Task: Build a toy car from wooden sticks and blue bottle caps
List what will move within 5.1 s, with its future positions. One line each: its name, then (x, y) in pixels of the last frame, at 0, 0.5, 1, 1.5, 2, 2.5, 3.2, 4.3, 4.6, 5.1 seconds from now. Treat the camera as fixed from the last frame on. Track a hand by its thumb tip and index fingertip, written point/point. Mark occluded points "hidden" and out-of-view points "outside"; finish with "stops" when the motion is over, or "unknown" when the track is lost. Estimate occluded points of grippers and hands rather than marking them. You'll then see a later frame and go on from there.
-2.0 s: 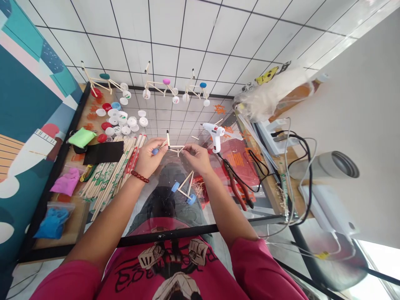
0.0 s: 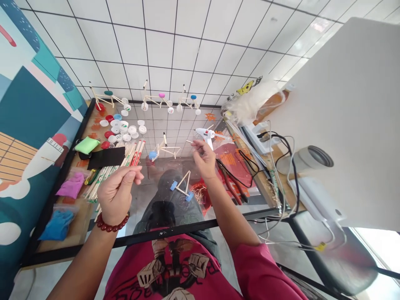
triangular stick frame with two blue cap wheels: (183, 186) (183, 186) (183, 186) (183, 186) (183, 186) (186, 187) (193, 188) (197, 187) (196, 186) (193, 202)
left hand: (132, 173)/(141, 169) (175, 231)/(184, 237) (173, 244)/(185, 242) (178, 180)/(179, 180) (183, 176)/(175, 185) (185, 184)/(177, 191) (192, 185)/(187, 187) (197, 181)/(190, 179) (194, 176)/(188, 177) (198, 188)/(191, 187)
right hand: (195, 153)/(192, 142) (192, 218)/(186, 217) (182, 246)/(174, 248) (211, 191)/(207, 187) (200, 183)/(194, 181) (192, 179)/(191, 185) (194, 181)/(195, 184) (200, 176)/(199, 177) (201, 181)/(200, 181) (190, 192)/(190, 191)

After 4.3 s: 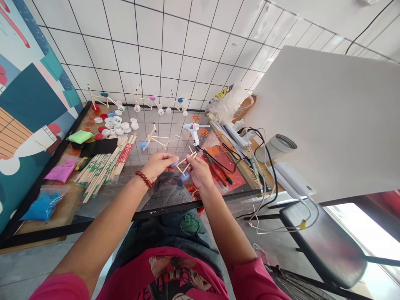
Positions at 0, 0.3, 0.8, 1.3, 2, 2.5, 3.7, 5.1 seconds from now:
triangular stick frame with two blue cap wheels: (184, 165) (183, 163) (181, 176) (177, 173) (133, 156) (173, 180) (165, 159) (168, 157)
left hand: (184, 158)/(178, 161) (181, 156)/(176, 159) (184, 162)/(179, 167) (179, 158)/(173, 162) (117, 133)/(121, 139) (166, 172)/(166, 172) (168, 160)/(164, 158) (170, 150)/(168, 152)
right hand: (186, 154)/(186, 160) (187, 157)/(187, 162) (177, 166)/(178, 170) (183, 165)/(178, 153) (196, 150)/(194, 147) (169, 179)/(166, 177) (169, 161)/(166, 156) (167, 151)/(169, 152)

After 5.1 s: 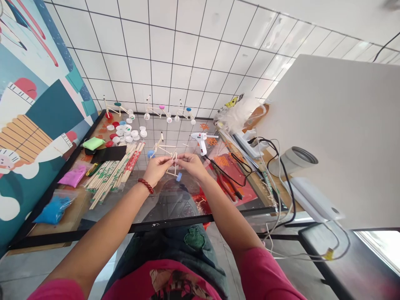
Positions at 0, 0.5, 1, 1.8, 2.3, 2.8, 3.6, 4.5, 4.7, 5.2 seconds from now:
triangular stick frame with two blue cap wheels: (174, 167) (175, 165) (176, 163) (169, 164) (169, 177) (169, 179) (174, 180) (172, 180) (175, 179) (175, 172)
white hot glue gun: (201, 139) (201, 139) (201, 140) (210, 129) (206, 146) (196, 157) (209, 144) (210, 145) (213, 145) (203, 148)
left hand: (177, 160)/(174, 161) (180, 170)/(178, 161) (174, 165)/(177, 168) (172, 161)/(177, 163) (181, 170)/(185, 173) (181, 177)/(186, 175) (181, 175)/(183, 168) (181, 176)/(182, 169) (175, 180)/(181, 167) (177, 167)/(182, 167)
right hand: (173, 161)/(175, 161) (177, 160)/(180, 161) (199, 149)/(203, 146) (206, 135)/(208, 133) (201, 153)/(200, 151) (194, 165)/(191, 160) (204, 151)/(202, 150) (204, 154)/(202, 151) (208, 152)/(206, 149) (199, 155)/(198, 152)

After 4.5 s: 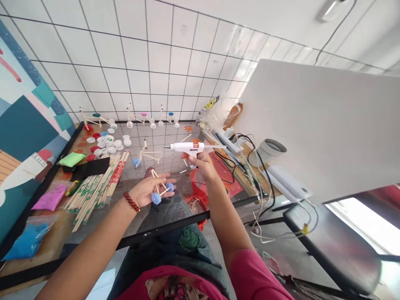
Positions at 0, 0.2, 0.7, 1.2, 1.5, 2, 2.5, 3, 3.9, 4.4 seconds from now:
triangular stick frame with two blue cap wheels: (160, 186) (163, 185) (163, 178) (157, 176) (156, 175) (156, 177) (157, 178) (157, 178) (157, 176) (158, 175)
white hot glue gun: (191, 148) (194, 147) (186, 151) (181, 155) (183, 155) (179, 157) (178, 158) (181, 157) stops
left hand: (168, 181)/(170, 174) (163, 186)/(168, 172) (164, 173)/(169, 172) (165, 170)/(163, 171) (163, 168)/(161, 170) (161, 165)/(161, 171) (161, 166)/(162, 172) stops
right hand: (188, 157)/(186, 154) (190, 155)/(189, 152) (183, 159)/(182, 156) (181, 163)/(179, 158) (181, 163)/(180, 159) (178, 165)/(177, 163) (177, 166)/(175, 161) (180, 164)/(177, 160) (179, 164)/(177, 162) (180, 164)/(180, 164)

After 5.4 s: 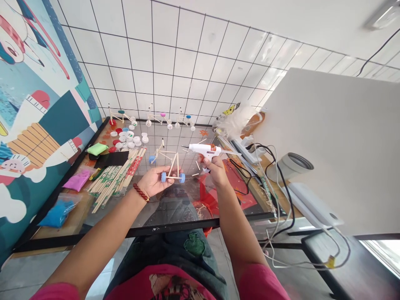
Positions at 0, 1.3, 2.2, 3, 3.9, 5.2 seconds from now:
triangular stick frame with two blue cap wheels: (174, 170) (167, 162) (176, 166) (188, 155) (182, 157) (180, 158)
left hand: (173, 168)/(178, 168) (170, 162)/(168, 161) (176, 165)/(176, 164) (153, 154)/(151, 149) (167, 164)/(157, 140) (162, 157)/(159, 148)
right hand: (203, 157)/(200, 159) (204, 157)/(207, 154) (182, 165)/(182, 163) (187, 155)/(187, 155) (181, 157)/(180, 157) (180, 158)/(179, 158)

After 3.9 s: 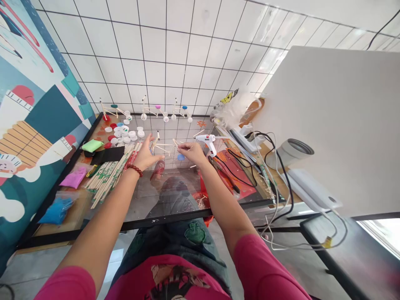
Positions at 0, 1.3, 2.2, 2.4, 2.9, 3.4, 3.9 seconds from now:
triangular stick frame with two blue cap wheels: (179, 150) (177, 150) (182, 153) (182, 159) (179, 167) (180, 155) (176, 164)
left hand: (164, 157)/(152, 133) (158, 151)/(155, 142) (157, 153)/(153, 140) (157, 153)/(153, 141) (159, 154)/(151, 139) (161, 153)/(147, 130) (152, 146)/(144, 132)
right hand: (178, 150)/(176, 150) (177, 151)/(176, 150) (181, 153)/(182, 153) (181, 159)/(181, 158) (178, 168)/(175, 167) (179, 155)/(181, 154) (176, 163)/(177, 161)

